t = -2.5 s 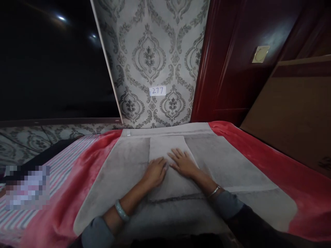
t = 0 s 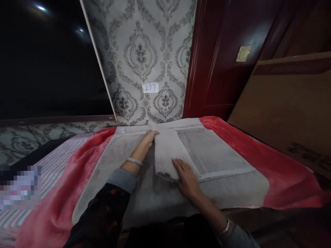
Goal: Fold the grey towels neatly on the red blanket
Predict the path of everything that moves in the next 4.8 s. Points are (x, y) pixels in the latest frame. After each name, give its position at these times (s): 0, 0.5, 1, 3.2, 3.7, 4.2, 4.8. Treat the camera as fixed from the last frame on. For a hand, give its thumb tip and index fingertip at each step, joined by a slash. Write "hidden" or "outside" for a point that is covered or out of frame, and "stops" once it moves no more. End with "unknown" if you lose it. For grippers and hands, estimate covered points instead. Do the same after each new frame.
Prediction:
grey towel: (189, 153) (166, 145) (163, 164) (154, 163) (155, 163) (152, 164) (152, 163)
left hand: (160, 133)/(159, 131) (136, 126)/(137, 124) unknown
right hand: (182, 181)/(172, 160) (171, 160)/(160, 145) (144, 191)/(139, 176) (163, 153)/(159, 150) (181, 155)/(178, 153) (182, 155)/(178, 154) (171, 159)/(170, 158)

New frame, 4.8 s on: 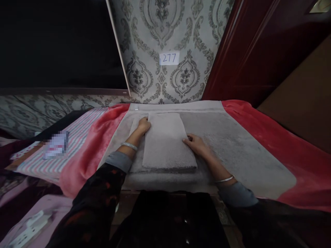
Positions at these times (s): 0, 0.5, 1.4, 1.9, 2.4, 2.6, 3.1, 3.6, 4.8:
grey towel: (163, 141) (164, 141) (162, 140) (163, 141) (161, 141) (162, 141) (161, 143) (159, 144) (162, 148)
left hand: (150, 126)/(151, 121) (149, 127)/(147, 117) (150, 136)/(150, 125) (150, 145)/(148, 132) (148, 149)/(149, 135) (146, 144)/(148, 134) (161, 128)/(161, 121) (160, 122)/(158, 116) (160, 123)/(158, 117)
right hand: (183, 140)/(182, 139) (183, 142)/(183, 134) (171, 153)/(171, 142) (166, 152)/(165, 142) (165, 151)/(163, 142) (157, 157)/(152, 146) (154, 161)/(148, 149) (160, 139)/(157, 128) unknown

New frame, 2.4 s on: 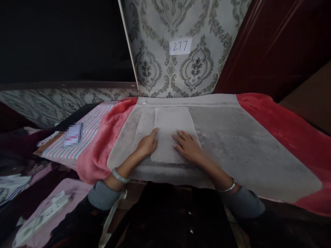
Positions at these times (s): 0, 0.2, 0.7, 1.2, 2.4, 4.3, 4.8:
grey towel: (169, 134) (170, 135) (168, 137) (166, 137) (169, 142) (166, 139) (167, 137)
left hand: (155, 142)/(157, 129) (154, 137)/(155, 127) (169, 121)/(169, 115) (168, 116)/(165, 110) (168, 116)/(165, 110) (171, 109)/(168, 112) (171, 102)/(164, 102)
right hand: (172, 145)/(171, 136) (164, 150)/(159, 139) (161, 154)/(156, 141) (167, 132)/(165, 122) unknown

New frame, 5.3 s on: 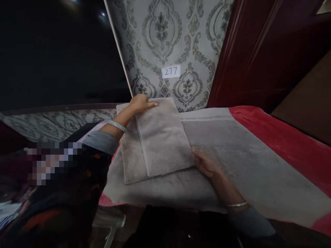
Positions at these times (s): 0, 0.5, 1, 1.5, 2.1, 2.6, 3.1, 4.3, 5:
grey towel: (156, 140) (169, 127) (177, 152) (189, 159) (193, 160) (189, 162) (188, 161) stops
left hand: (157, 105)/(148, 106) (149, 81)/(139, 86) unknown
right hand: (190, 150)/(185, 149) (225, 142)/(208, 139) (219, 148)/(218, 144) (216, 149)/(216, 153) (219, 151)/(219, 149) (163, 168)/(158, 158) (163, 163)/(157, 161) (186, 154)/(182, 147) (232, 155)/(230, 159)

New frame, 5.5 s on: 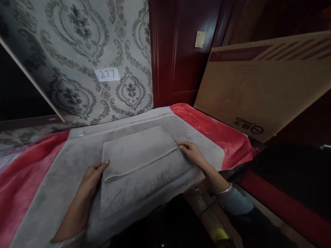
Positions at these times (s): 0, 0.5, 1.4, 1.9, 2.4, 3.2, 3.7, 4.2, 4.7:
grey towel: (142, 164) (142, 165) (144, 164) (148, 163) (147, 163) (145, 159) stops
left hand: (111, 162)/(112, 163) (110, 161)/(110, 163) (113, 161)/(113, 164) (111, 162)/(107, 161) (110, 159)/(110, 161) (125, 173)/(123, 171) (110, 178)/(108, 176) (111, 182)/(107, 178) (114, 183)/(109, 176)
right hand: (180, 147)/(176, 145) (170, 139)/(167, 138) (167, 140)/(165, 133) (169, 142)/(169, 138) unknown

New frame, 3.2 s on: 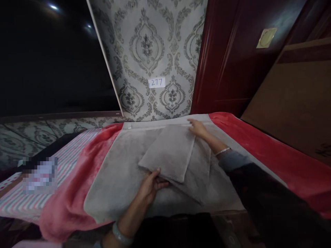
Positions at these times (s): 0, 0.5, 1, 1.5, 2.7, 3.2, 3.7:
grey towel: (178, 158) (179, 156) (178, 157) (178, 156) (176, 155) (174, 153) (154, 168)
left hand: (161, 165)/(159, 163) (149, 164)/(147, 162) (150, 169)/(147, 164) (152, 170)/(148, 163) (155, 168)/(150, 162) (159, 163)/(152, 158) (126, 164)/(121, 159)
right hand: (189, 127)/(185, 120) (178, 188)/(172, 170) (181, 181)/(173, 171) (172, 179)/(163, 169) (171, 179)/(164, 168) (166, 176)/(159, 166) (193, 148)/(189, 147)

